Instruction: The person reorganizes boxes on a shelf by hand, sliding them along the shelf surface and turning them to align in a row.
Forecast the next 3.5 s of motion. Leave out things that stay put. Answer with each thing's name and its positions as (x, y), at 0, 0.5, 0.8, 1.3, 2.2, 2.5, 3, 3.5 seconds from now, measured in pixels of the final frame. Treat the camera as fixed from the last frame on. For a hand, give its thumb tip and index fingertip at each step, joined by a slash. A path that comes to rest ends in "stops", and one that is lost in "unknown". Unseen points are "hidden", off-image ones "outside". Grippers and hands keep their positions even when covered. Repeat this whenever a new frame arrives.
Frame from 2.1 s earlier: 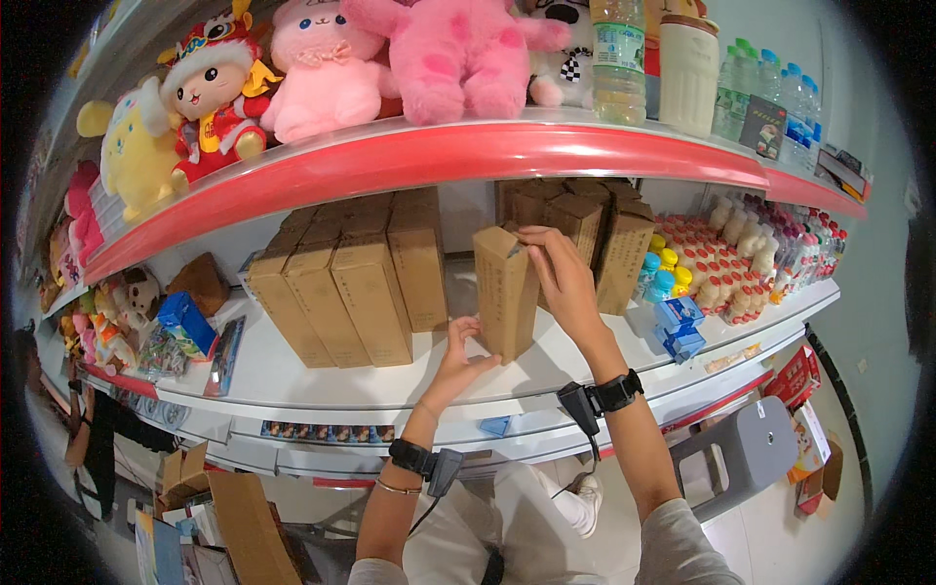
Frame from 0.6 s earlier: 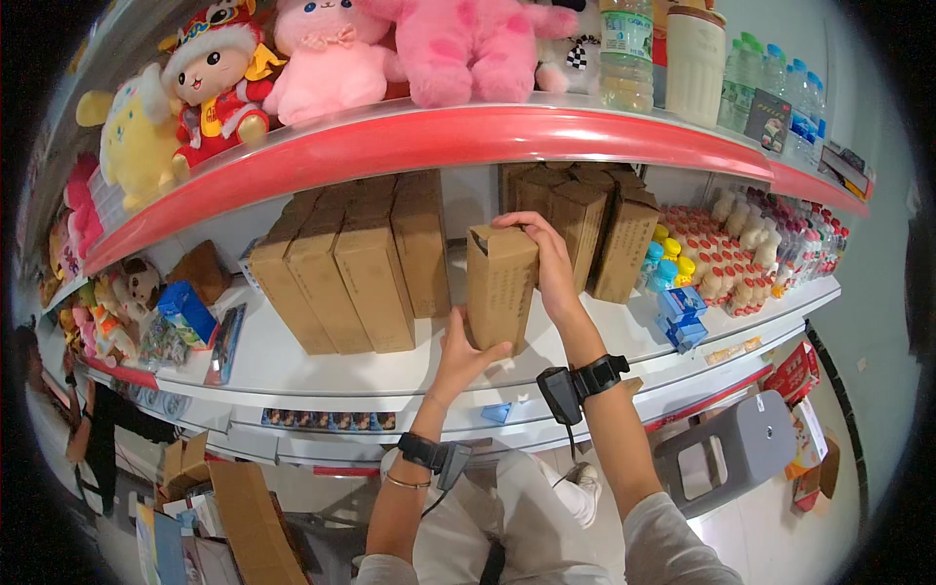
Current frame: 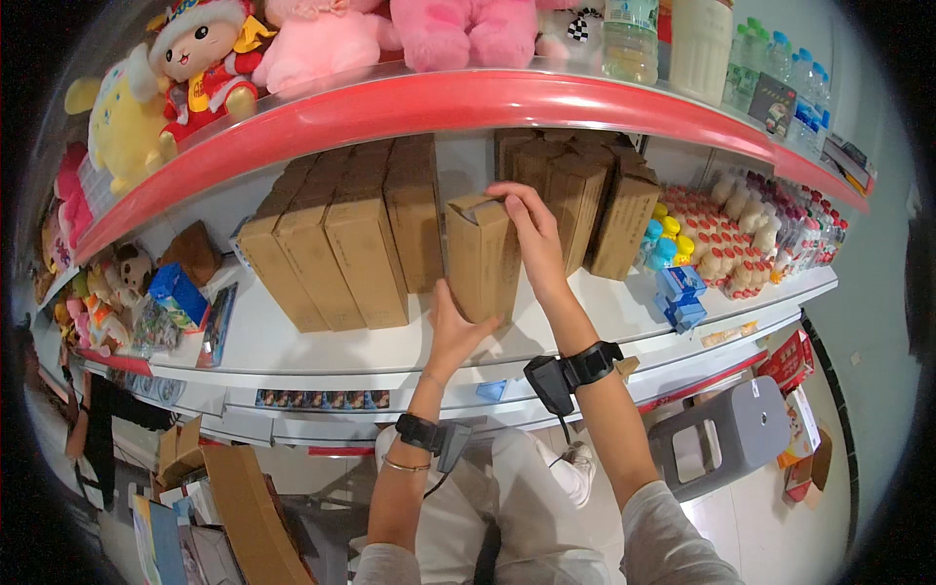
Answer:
tall cardboard box with open top flap: (481, 260) (436, 258) (428, 256) (412, 251) stops
tall brown cardboard box: (575, 206) (575, 206) (575, 206) (575, 206) (575, 206) (575, 206) (573, 210) (522, 212)
left hand: (499, 319)/(460, 287) (466, 308)/(417, 288) (463, 307)/(406, 278) (452, 311)/(404, 271) (443, 306)/(386, 279) (443, 311)/(385, 281) (442, 310)/(384, 280) (475, 321)/(462, 281)
right hand: (511, 201)/(491, 193) (448, 240)/(457, 198) (431, 259)/(449, 196) (416, 254)/(435, 195) (463, 298)/(455, 269) (558, 247)/(571, 234) (541, 248)/(584, 232) (493, 260)/(512, 222)

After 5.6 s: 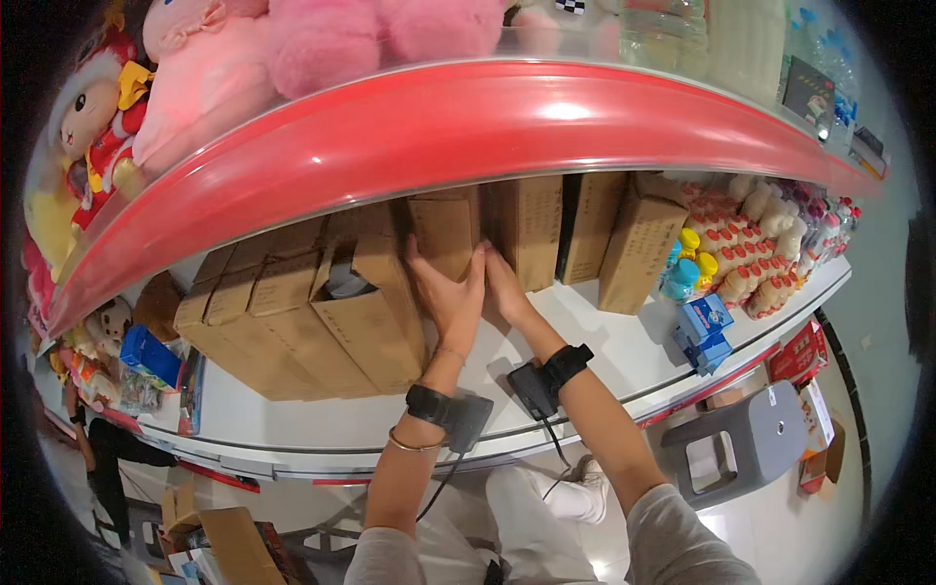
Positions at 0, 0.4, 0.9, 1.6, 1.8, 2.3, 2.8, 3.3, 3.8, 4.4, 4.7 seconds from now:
tall brown cardboard box: (445, 234) (458, 230) (451, 229) (456, 229) (455, 227) (449, 228) (465, 226) (441, 227) (446, 226) (458, 224) (441, 227)
left hand: (480, 251)/(412, 238) (453, 250)/(429, 237) (485, 253)/(417, 228) (461, 250)/(423, 230) (461, 250)/(420, 233) (484, 252)/(423, 239) (466, 265)/(429, 234) (465, 267)/(446, 252) (462, 267)/(432, 247) (463, 269)/(429, 242) (467, 269)/(423, 245)
right hand: (488, 242)/(471, 249) (481, 250)/(481, 232) (493, 248)/(481, 247) (483, 247)/(476, 241) (485, 249)/(479, 250) (487, 271)/(488, 267) (476, 277)/(492, 258) (459, 289)/(476, 247) (462, 283)/(480, 252) (467, 275)/(483, 250) (465, 278)/(474, 251)

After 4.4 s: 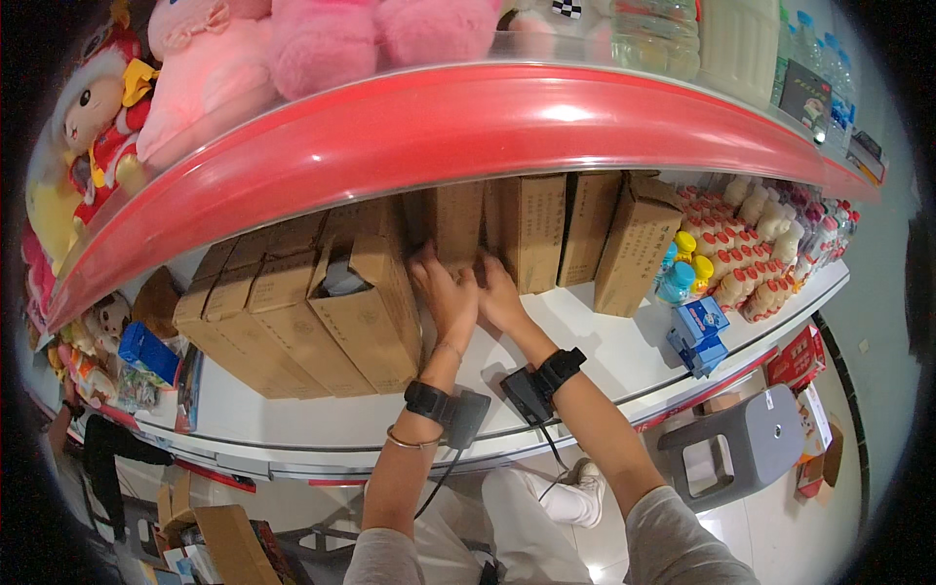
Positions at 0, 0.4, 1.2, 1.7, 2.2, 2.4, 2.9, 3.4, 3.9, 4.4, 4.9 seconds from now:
tall brown cardboard box: (456, 225) (441, 228) (437, 229) (426, 228) (422, 225) (430, 227) (432, 224) (446, 219) (453, 223) (447, 220) (445, 221)
left hand: (461, 270)/(428, 243) (465, 270)/(422, 246) (461, 267)/(428, 254) (465, 268)/(429, 257) (459, 263)/(420, 254) (463, 263)/(419, 258) (458, 267)/(424, 254) (461, 265)/(443, 245) (458, 265)/(431, 244) (471, 265)/(446, 240) (477, 270)/(462, 246)
right hand: (465, 276)/(481, 252) (463, 279)/(472, 252) (457, 289)/(460, 274) (454, 287)/(451, 269) (450, 297)/(447, 267) (453, 294)/(456, 261) (465, 283)/(463, 259) (463, 279)/(482, 242) (465, 285)/(479, 250) (458, 285)/(470, 253) (458, 284)/(467, 255)

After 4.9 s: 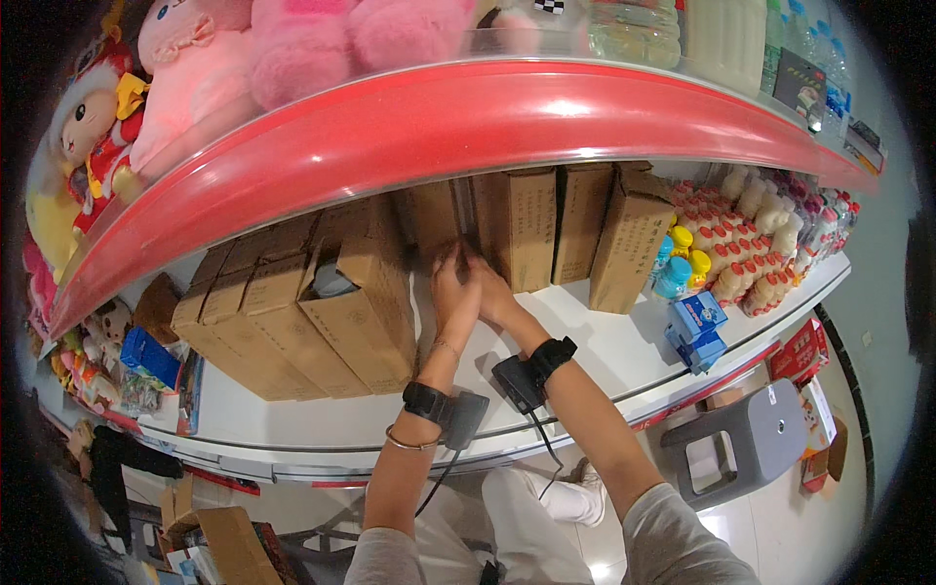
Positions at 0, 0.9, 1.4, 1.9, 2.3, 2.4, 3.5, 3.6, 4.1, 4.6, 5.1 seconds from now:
tall brown cardboard box: (433, 221) (416, 229) (403, 226) stops
tall brown cardboard box: (528, 228) (528, 228) (524, 221) (496, 235) (456, 233) (444, 231) (470, 221) (464, 220) (459, 227) (504, 232) (478, 234)
left hand: (471, 269)/(456, 245) (463, 268)/(438, 247) (460, 255)/(448, 242) (482, 255)/(451, 231) (479, 259)/(418, 230) (474, 257)/(415, 232) (466, 256)/(458, 222) (473, 260)/(468, 224) (475, 254)/(424, 216) (499, 274)/(489, 217) (502, 267)/(445, 224)
right hand: (454, 284)/(462, 254) (455, 277)/(454, 257) (509, 221)/(543, 175) (501, 234)/(532, 186) (488, 236)/(487, 220) (479, 237)/(478, 219) (489, 227)/(501, 205) (480, 233)/(495, 206) (474, 243)/(494, 207) (535, 212)/(507, 216) (524, 219)/(505, 218)

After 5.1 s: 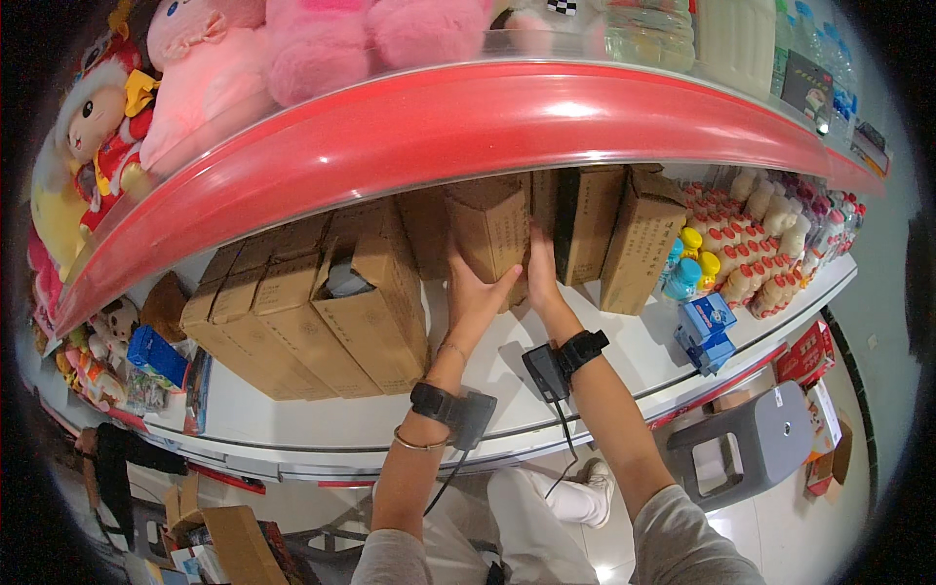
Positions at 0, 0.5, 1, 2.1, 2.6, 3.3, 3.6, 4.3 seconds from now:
tall brown cardboard box: (490, 234) (442, 231) (426, 235) (425, 237) (419, 244) stops
tall brown cardboard box: (509, 204) (509, 204) (509, 204) (512, 212) (487, 226) (489, 226) (482, 230) (517, 240)
left hand: (515, 267)/(457, 224) (468, 255)/(408, 237) (473, 259)/(431, 212) (465, 261)/(431, 213) (501, 271)/(462, 232) (503, 276)/(469, 240) (505, 275)/(467, 244) (483, 249)/(491, 253)
right hand: (536, 220)/(517, 219) (481, 247)/(471, 245) (469, 283)/(472, 261) (505, 251)/(514, 231) (509, 250)/(522, 237) (520, 233)/(515, 237) (531, 224)/(520, 228) (560, 220)/(539, 212)

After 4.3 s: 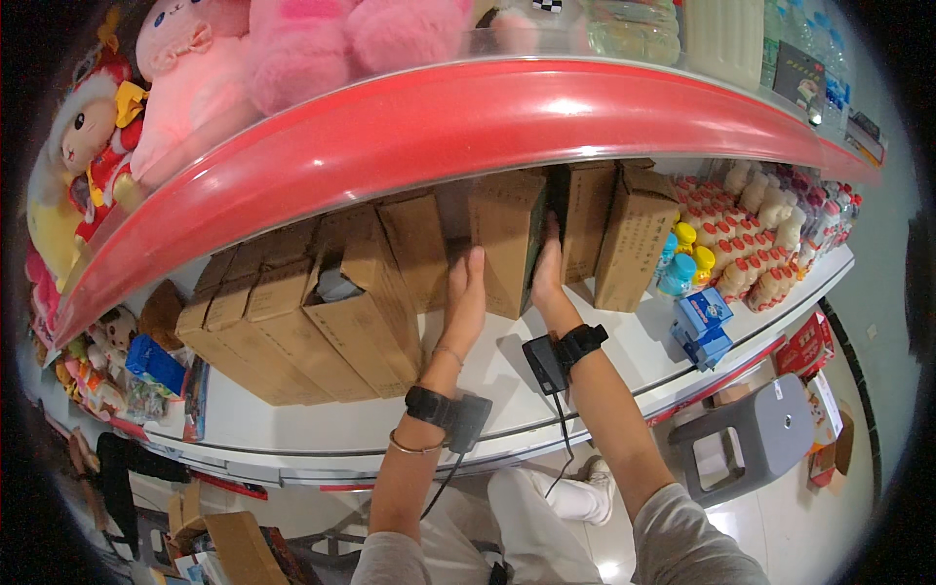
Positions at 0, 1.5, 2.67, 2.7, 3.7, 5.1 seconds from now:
tall brown cardboard box: (507, 240) (477, 244) (497, 253) (493, 254) (474, 264) (450, 264)
left hand: (476, 250)/(484, 254) (497, 256)/(449, 249) (505, 265)/(463, 234) (505, 265)/(461, 233) (491, 265)/(442, 223) (526, 290)/(541, 252)
right hand: (553, 219)/(532, 211) (519, 224)/(507, 225) (540, 219)/(529, 225) (538, 220)/(528, 225) (493, 246)/(481, 250) (476, 307)/(470, 299)

